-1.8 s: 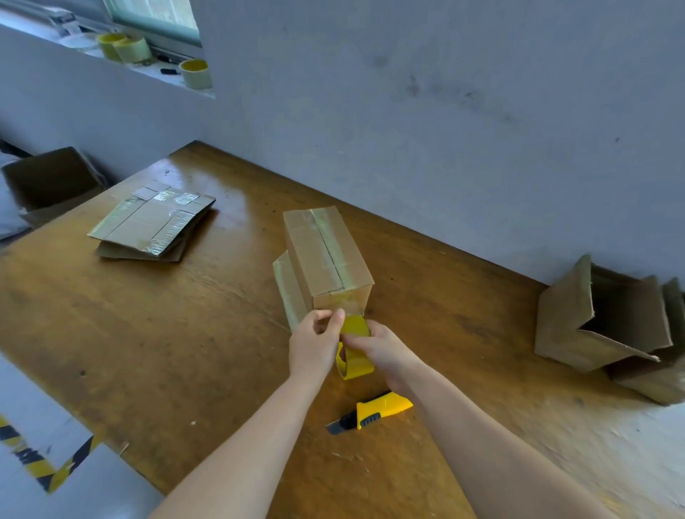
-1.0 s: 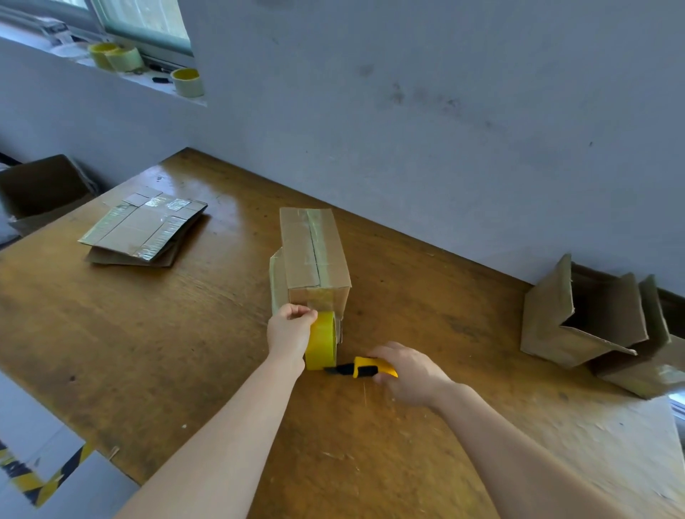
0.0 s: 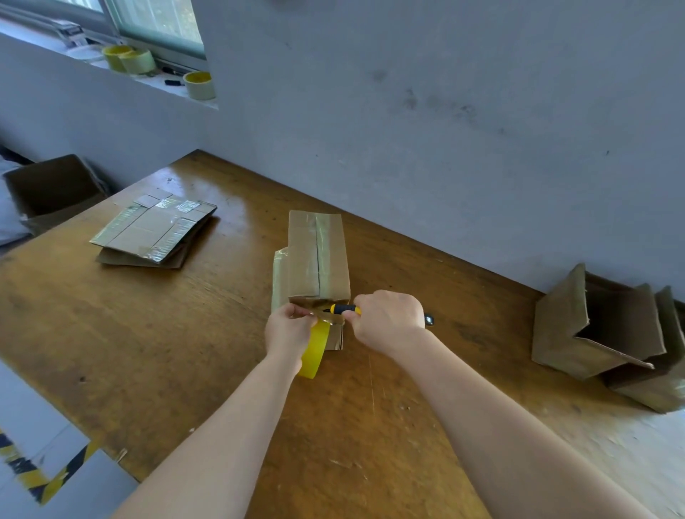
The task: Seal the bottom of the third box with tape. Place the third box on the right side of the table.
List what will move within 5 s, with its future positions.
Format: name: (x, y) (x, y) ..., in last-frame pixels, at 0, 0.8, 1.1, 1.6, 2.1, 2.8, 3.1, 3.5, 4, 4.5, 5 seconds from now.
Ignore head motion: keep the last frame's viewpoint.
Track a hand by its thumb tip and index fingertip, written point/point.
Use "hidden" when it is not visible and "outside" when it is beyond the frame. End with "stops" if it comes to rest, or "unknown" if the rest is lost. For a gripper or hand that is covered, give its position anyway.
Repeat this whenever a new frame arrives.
small brown cardboard box: (317, 273) (320, 271) (321, 271) (322, 265) (322, 265) (322, 265) (323, 262) (323, 268) (321, 261) (336, 248) (357, 279)
yellow tape roll: (314, 349) (306, 347) (305, 349) (299, 359) (298, 368) (306, 389) stops
yellow and black utility knife: (375, 314) (375, 327) (369, 322) (365, 359) (385, 385) stops
left hand: (311, 314)/(314, 313) (308, 309)/(311, 310) (307, 313)/(311, 311) (309, 325)/(310, 328) (339, 395)/(336, 383) (306, 296)/(282, 273) (312, 289)/(309, 249) (302, 298)/(310, 259) (316, 288)/(307, 249) (305, 291)/(296, 265) (323, 263)/(331, 263)
right hand: (347, 304)/(365, 311) (354, 317)/(366, 321) (345, 311)/(357, 315) (351, 355)/(363, 352) (368, 386)/(375, 371) (327, 296)/(360, 265) (325, 283)/(355, 251) (334, 301)/(353, 259) (354, 285)/(358, 266) (353, 260)/(379, 258) (323, 296)/(321, 276)

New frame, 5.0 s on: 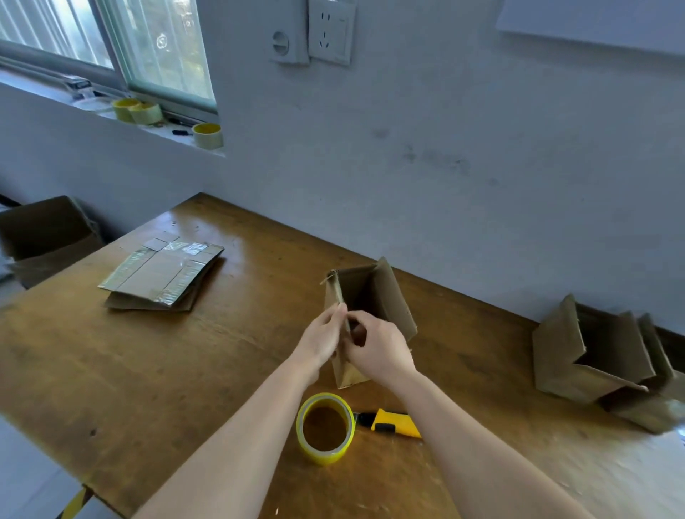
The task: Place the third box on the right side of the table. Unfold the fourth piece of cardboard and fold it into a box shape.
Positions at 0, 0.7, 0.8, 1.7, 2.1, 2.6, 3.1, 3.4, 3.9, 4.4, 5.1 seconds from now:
small brown cardboard box: (368, 316) (459, 328) (482, 331) (517, 327) (525, 327) stops
foldable cardboard carton with old tape: (162, 270) (162, 270) (162, 270) (162, 270) (162, 270) (162, 270) (162, 270) (168, 273) (179, 278) (232, 275) (363, 313)
left hand: (344, 304)/(347, 302) (449, 311)/(447, 292) (471, 309)/(472, 294) (487, 311)/(479, 281) (326, 308)/(325, 283) (78, 331)/(90, 316) (64, 297)/(79, 290) (96, 284)/(107, 276) (123, 261)/(127, 264) (163, 280)/(162, 267) (362, 346)/(366, 323)
right hand: (345, 335)/(341, 316) (506, 327)/(510, 319) (532, 328)/(534, 322) (554, 325)/(568, 306) (421, 315)/(423, 290) (194, 326)/(200, 304) (153, 294)/(162, 282) (162, 290)/(177, 280) (182, 272)/(192, 271) (235, 291)/(251, 280) (377, 313)/(375, 325)

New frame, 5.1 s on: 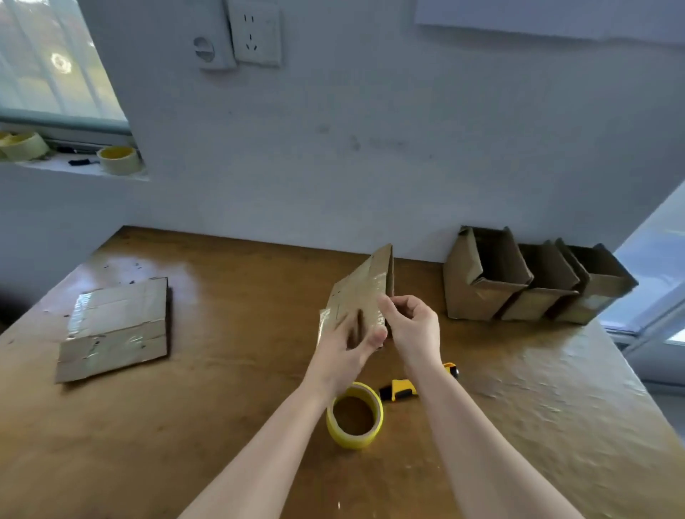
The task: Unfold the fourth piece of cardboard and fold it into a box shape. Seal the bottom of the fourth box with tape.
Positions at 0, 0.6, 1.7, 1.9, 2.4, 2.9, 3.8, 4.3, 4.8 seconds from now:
yellow tape roll: (354, 415) (354, 415) (354, 415) (354, 415) (354, 415) (354, 415) (374, 414) (363, 342) (356, 330)
foldable cardboard carton with old tape: (359, 300) (421, 306) (395, 323) (387, 326) (387, 326) (389, 329) (391, 337) (400, 331) (405, 334)
left hand: (386, 324)/(372, 306) (407, 314)/(410, 310) (342, 299)/(334, 293) (358, 311)/(337, 299) (347, 311)/(339, 297) (355, 320)/(351, 316) (359, 388)/(371, 386) (346, 329)/(348, 338) (338, 330)/(341, 321)
right hand: (382, 293)/(382, 305) (432, 291)/(451, 282) (426, 301)/(421, 292) (411, 309)/(408, 302) (396, 324)/(398, 311) (391, 320)/(388, 308) (385, 336)/(379, 321) (382, 348)/(367, 335) (357, 319)/(362, 328)

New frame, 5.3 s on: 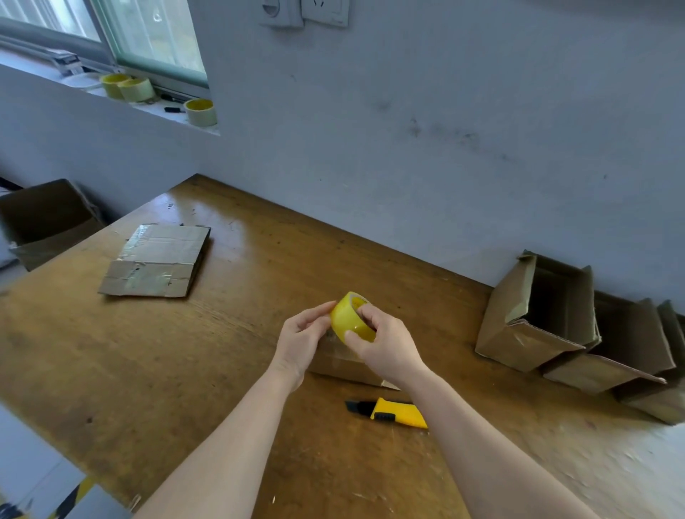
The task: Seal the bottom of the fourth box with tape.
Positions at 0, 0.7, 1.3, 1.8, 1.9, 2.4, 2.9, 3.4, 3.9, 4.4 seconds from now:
yellow tape roll: (354, 319) (359, 321) (365, 313) (371, 311) (369, 311) (363, 311) (362, 309) (367, 307) stops
left hand: (328, 317)/(338, 303) (323, 322)/(331, 321) (339, 311)/(346, 316) (348, 296)/(351, 281) (346, 298)/(353, 286) (347, 299)/(342, 279) (345, 302)/(339, 294) (339, 303)/(339, 292) (326, 301)/(331, 306) (343, 299)/(345, 279)
right hand: (345, 330)/(351, 326) (339, 329)/(342, 316) (355, 317)/(359, 319) (365, 311)/(364, 312) (363, 310)/(363, 313) (357, 315)/(356, 318) (354, 311)/(355, 316) (353, 312)/(355, 312) (347, 316)/(353, 318) (364, 305)/(359, 309)

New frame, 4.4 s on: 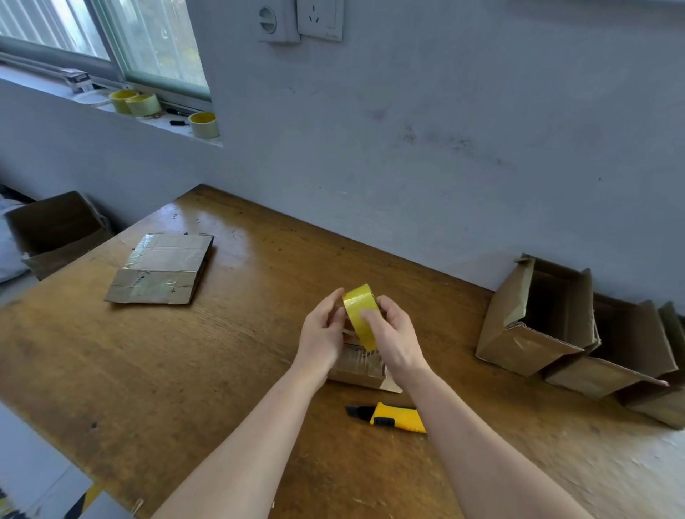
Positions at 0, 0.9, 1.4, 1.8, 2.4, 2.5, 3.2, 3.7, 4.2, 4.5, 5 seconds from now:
yellow tape roll: (363, 316) (371, 315) (375, 314) (374, 312) (371, 310) (368, 308) (360, 299) (355, 303) (363, 298) (359, 298) (355, 303)
left hand: (340, 304)/(342, 284) (347, 328)/(355, 288) (355, 323)/(358, 286) (358, 316)/(356, 281) (351, 303)/(348, 275) (350, 302)/(344, 276) (339, 305)/(342, 304) (334, 305)/(338, 312) (339, 303)/(343, 303) (335, 301)/(338, 310) (327, 297)/(328, 294)
right hand: (360, 310)/(355, 314) (359, 305)/(361, 306) (362, 303)/(363, 308) (369, 307)/(366, 312) (370, 307)/(368, 306) (368, 309)/(364, 295) (355, 306)/(365, 277) (353, 310)/(366, 281) (353, 305)/(366, 275) (355, 306)/(365, 275) (349, 317)/(357, 278)

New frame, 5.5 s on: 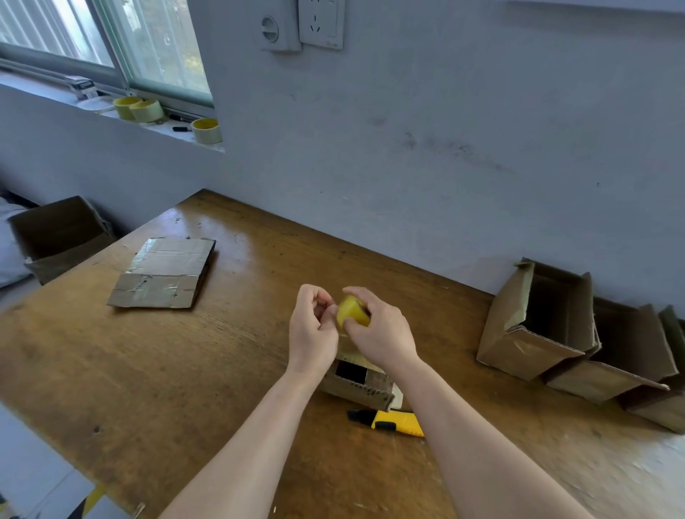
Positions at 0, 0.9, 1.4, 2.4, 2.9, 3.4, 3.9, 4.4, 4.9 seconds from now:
yellow tape roll: (354, 316) (366, 336) (354, 369) (349, 358) (343, 383) (332, 391) (312, 383) (306, 378) (286, 381)
foldable cardboard carton with old tape: (359, 379) (323, 433) (307, 404) (315, 410) (305, 418) stops
left hand: (330, 307)/(332, 300) (335, 379)/(333, 352) (333, 450)/(327, 366) (320, 377)/(318, 359) (307, 395)/(309, 376) (294, 366)/(305, 379) (269, 365)/(272, 373) (245, 367)/(247, 380) (228, 377)/(228, 388)
right hand: (345, 315)/(343, 285) (357, 321)/(355, 318) (341, 344)/(337, 344) (311, 347)/(328, 334) (310, 358)/(300, 364) (295, 361)/(293, 341) (291, 360)/(303, 365) (278, 366)/(290, 364) (249, 363)/(277, 370)

